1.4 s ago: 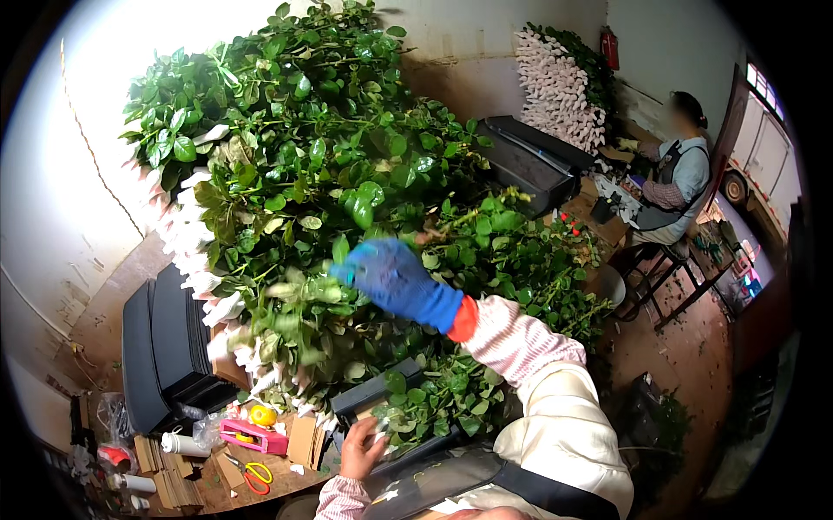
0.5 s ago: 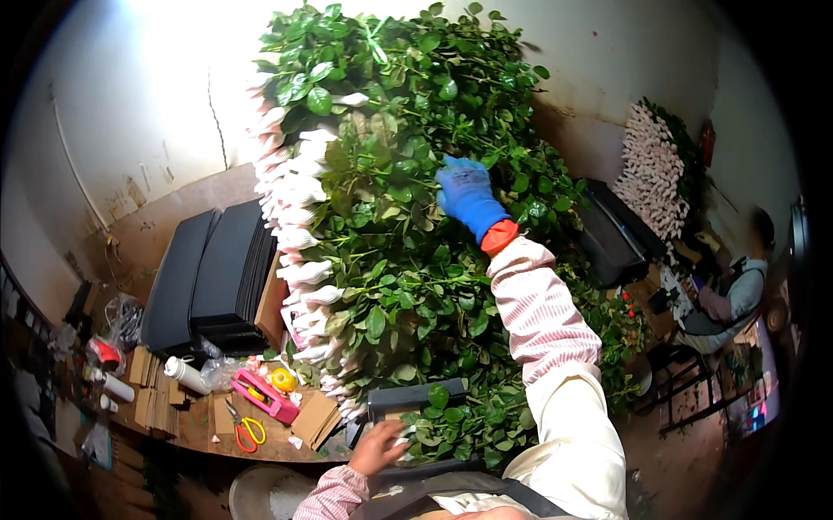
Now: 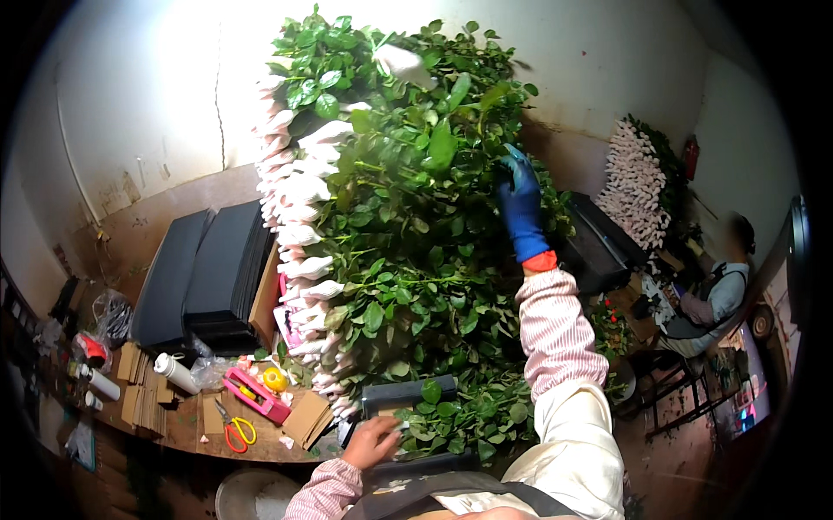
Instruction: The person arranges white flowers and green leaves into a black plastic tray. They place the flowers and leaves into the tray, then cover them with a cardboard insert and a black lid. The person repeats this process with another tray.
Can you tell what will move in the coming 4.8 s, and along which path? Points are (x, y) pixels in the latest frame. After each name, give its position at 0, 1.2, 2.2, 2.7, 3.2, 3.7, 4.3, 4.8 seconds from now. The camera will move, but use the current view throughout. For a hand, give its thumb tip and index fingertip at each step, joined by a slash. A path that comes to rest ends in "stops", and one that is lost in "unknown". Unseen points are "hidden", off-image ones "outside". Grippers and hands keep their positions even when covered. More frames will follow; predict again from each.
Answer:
long-stemmed leafy rose: (462, 134) (416, 336) (404, 389) (431, 368) (429, 393) (429, 401) (424, 395) (420, 392)
white foam net sleeves: hidden hidden hidden hidden (386, 415) (396, 418) (392, 407) (337, 414)
left hand: (398, 436)/(397, 423) (388, 431)/(388, 423) (401, 431)/(395, 411) (395, 429)/(386, 413) (399, 431)/(393, 406) (395, 432)/(390, 405) (400, 421)/(385, 410) (344, 414)/(344, 414)
right hand: (500, 177)/(500, 161) (403, 330)/(400, 324) (498, 398)/(486, 389) (455, 360)/(433, 354) (540, 368)/(511, 359) (519, 384)/(505, 361) (417, 410)/(424, 403) (418, 410)/(426, 404)

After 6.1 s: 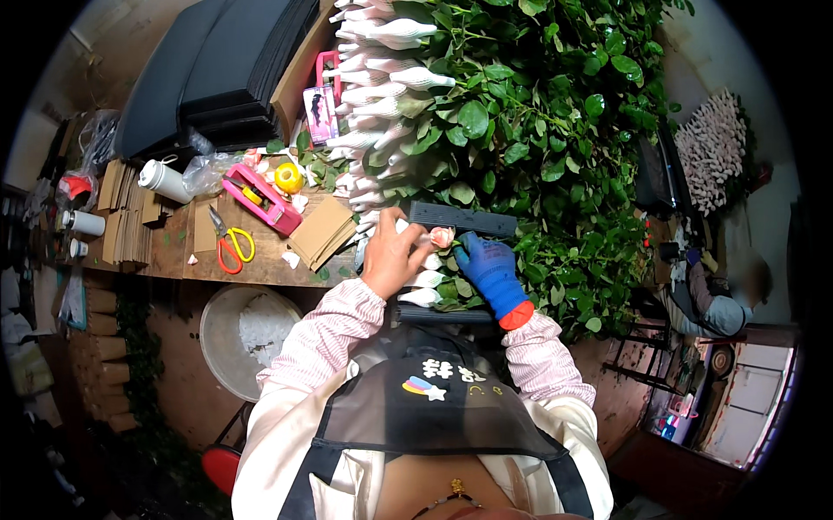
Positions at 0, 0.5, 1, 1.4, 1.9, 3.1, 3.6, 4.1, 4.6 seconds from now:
white foam net sleeves: (405, 229) (403, 262) (367, 241) (413, 279) (398, 292) hidden hidden hidden hidden
left hand: (427, 247)/(421, 233) (420, 266)/(400, 263) (364, 240)/(365, 246) (423, 280)/(409, 278) (407, 301)/(392, 290) (406, 291)/(412, 249) (430, 302)/(419, 250) (429, 306)/(416, 250) (429, 288)/(417, 250)
right hand: (456, 251)/(467, 243) (455, 265)/(464, 243) (454, 263)/(465, 239) (452, 279)/(464, 240) (452, 302)/(454, 286) (457, 300)/(454, 299) (452, 302)/(453, 297) (440, 291)/(444, 279) (443, 277)/(450, 261)

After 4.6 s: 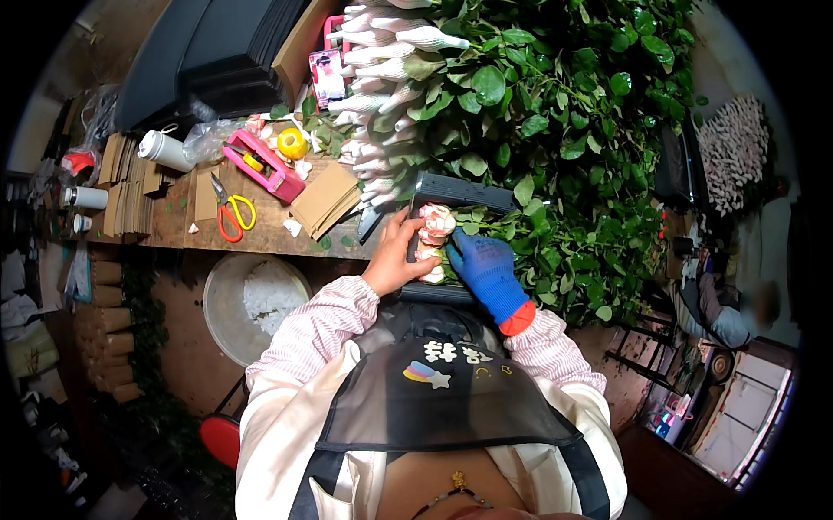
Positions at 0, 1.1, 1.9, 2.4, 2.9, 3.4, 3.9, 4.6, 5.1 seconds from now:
long-stemmed leafy rose: (514, 234) (514, 234) (529, 243) (520, 241) (528, 239) stops
brown cardboard insert: (324, 198) (324, 198) (324, 198) (324, 198) (324, 198) (314, 210) (351, 175) (451, 243) (447, 243)
left hand: (435, 263)/(424, 222) (439, 246)/(425, 212) (438, 232)/(426, 216) (439, 233)/(426, 216) (434, 239)/(430, 217) (437, 225)/(414, 195) (454, 227)/(431, 184) (404, 237)/(402, 223) (442, 279)/(448, 209)
right hand: (449, 252)/(458, 236) (453, 235)/(460, 229) (456, 223)/(461, 209) (446, 219)/(449, 207) (444, 227)/(454, 224) (317, 203)/(312, 187) (369, 202)/(361, 178) (466, 237)/(469, 245) (471, 316)/(471, 322)

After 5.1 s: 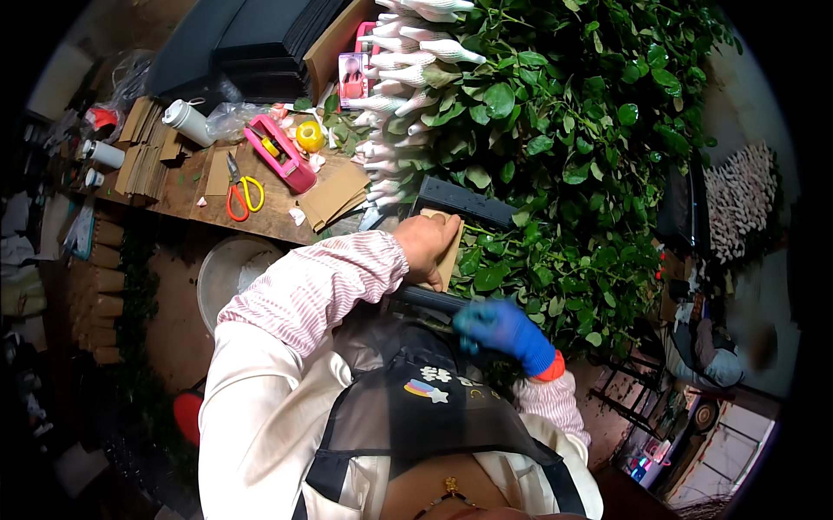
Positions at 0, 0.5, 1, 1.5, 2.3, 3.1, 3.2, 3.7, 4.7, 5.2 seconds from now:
brown cardboard insert: (446, 252) (446, 251) (452, 249) (455, 239) (446, 221) hidden hidden hidden hidden hidden
black wrapping sheet: (449, 279) (445, 286) (453, 298) (445, 276) (469, 259) (458, 248) stops
black and silver stapler: (371, 220) (371, 220) (371, 220) (371, 220) (371, 220) (371, 220) (371, 220) (371, 220) (387, 238) (401, 239)
left hand: (436, 285)/(452, 219) (434, 284)/(449, 219) (439, 283)/(455, 220) (450, 255)/(459, 218) (438, 275)/(457, 258) (444, 266)/(447, 256) (443, 264)/(445, 254) (421, 240)/(414, 247) (372, 272)/(379, 246) (372, 257)/(381, 237)
right hand: (459, 324)/(458, 331) (463, 313)/(465, 293) (468, 341)/(473, 320) (461, 280)/(469, 248) (510, 289)/(521, 288) (466, 250)/(456, 232) (467, 252)/(456, 233) (468, 255)/(457, 236) (467, 269)/(456, 241) (465, 268)/(457, 240)

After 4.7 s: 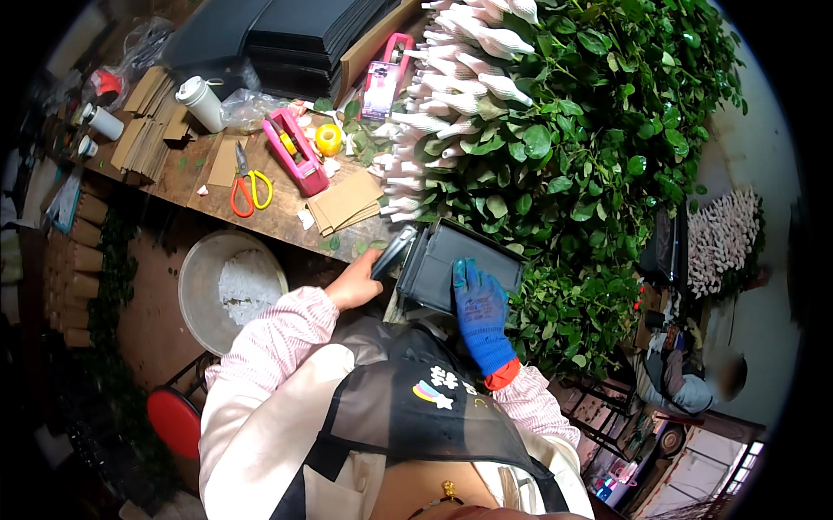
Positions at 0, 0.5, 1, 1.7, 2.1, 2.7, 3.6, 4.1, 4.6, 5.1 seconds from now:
black wrapping sheet: (458, 269) (460, 268) (458, 270) (457, 268) (460, 270) (478, 273) hidden hidden (482, 270) (465, 274)
black and silver stapler: (393, 252) (411, 256) (398, 267) (404, 233) (414, 224) (444, 300) (511, 318) (506, 316) (437, 286) (388, 241)
left hand: (376, 285)/(384, 259) (379, 271)/(389, 252) (374, 279)/(375, 272) (390, 224)/(391, 218) (403, 210)/(402, 207) (442, 341)/(449, 277) unknown
right hand: (471, 289)/(463, 261) (469, 288)/(464, 261) (479, 287)/(467, 260) (481, 288)/(468, 260) (475, 291)/(468, 264) (423, 330)/(456, 270) (497, 348)/(516, 321) (491, 340)/(510, 316) (472, 320)/(479, 286) (507, 295)/(522, 269)

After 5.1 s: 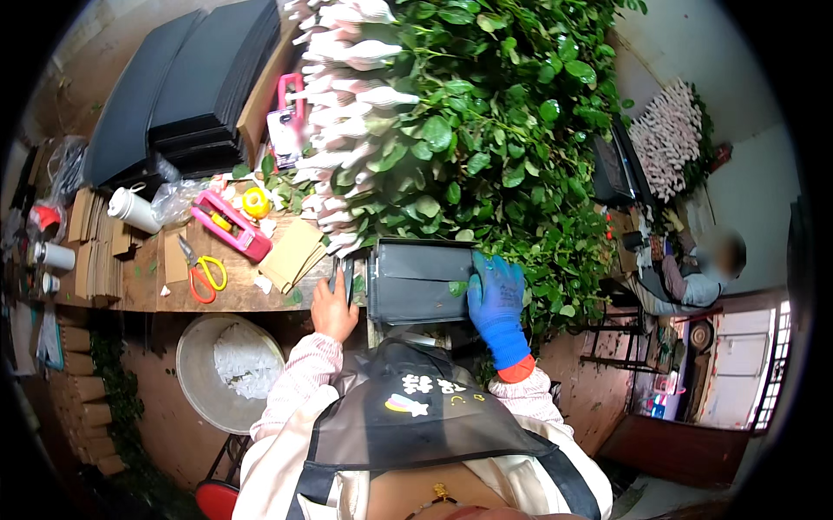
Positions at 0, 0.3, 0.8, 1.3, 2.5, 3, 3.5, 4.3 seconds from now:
black wrapping sheet: (423, 281) (428, 281) (408, 282) (417, 282) (423, 279) (423, 279) (423, 279) (411, 269)
left hand: (352, 305)/(338, 269) (333, 289)/(324, 270) (243, 233)/(253, 239) (303, 268)/(304, 279) (265, 251)/(245, 248) (271, 275)/(282, 283) (257, 257)/(269, 267) (477, 245)/(482, 234)
right hand: (470, 284)/(475, 254) (506, 279)/(510, 262) (435, 288)/(434, 257) (463, 287)/(465, 259) (356, 312)/(347, 299) (304, 294)/(299, 289) (308, 316)/(314, 310) (503, 309)/(486, 311)

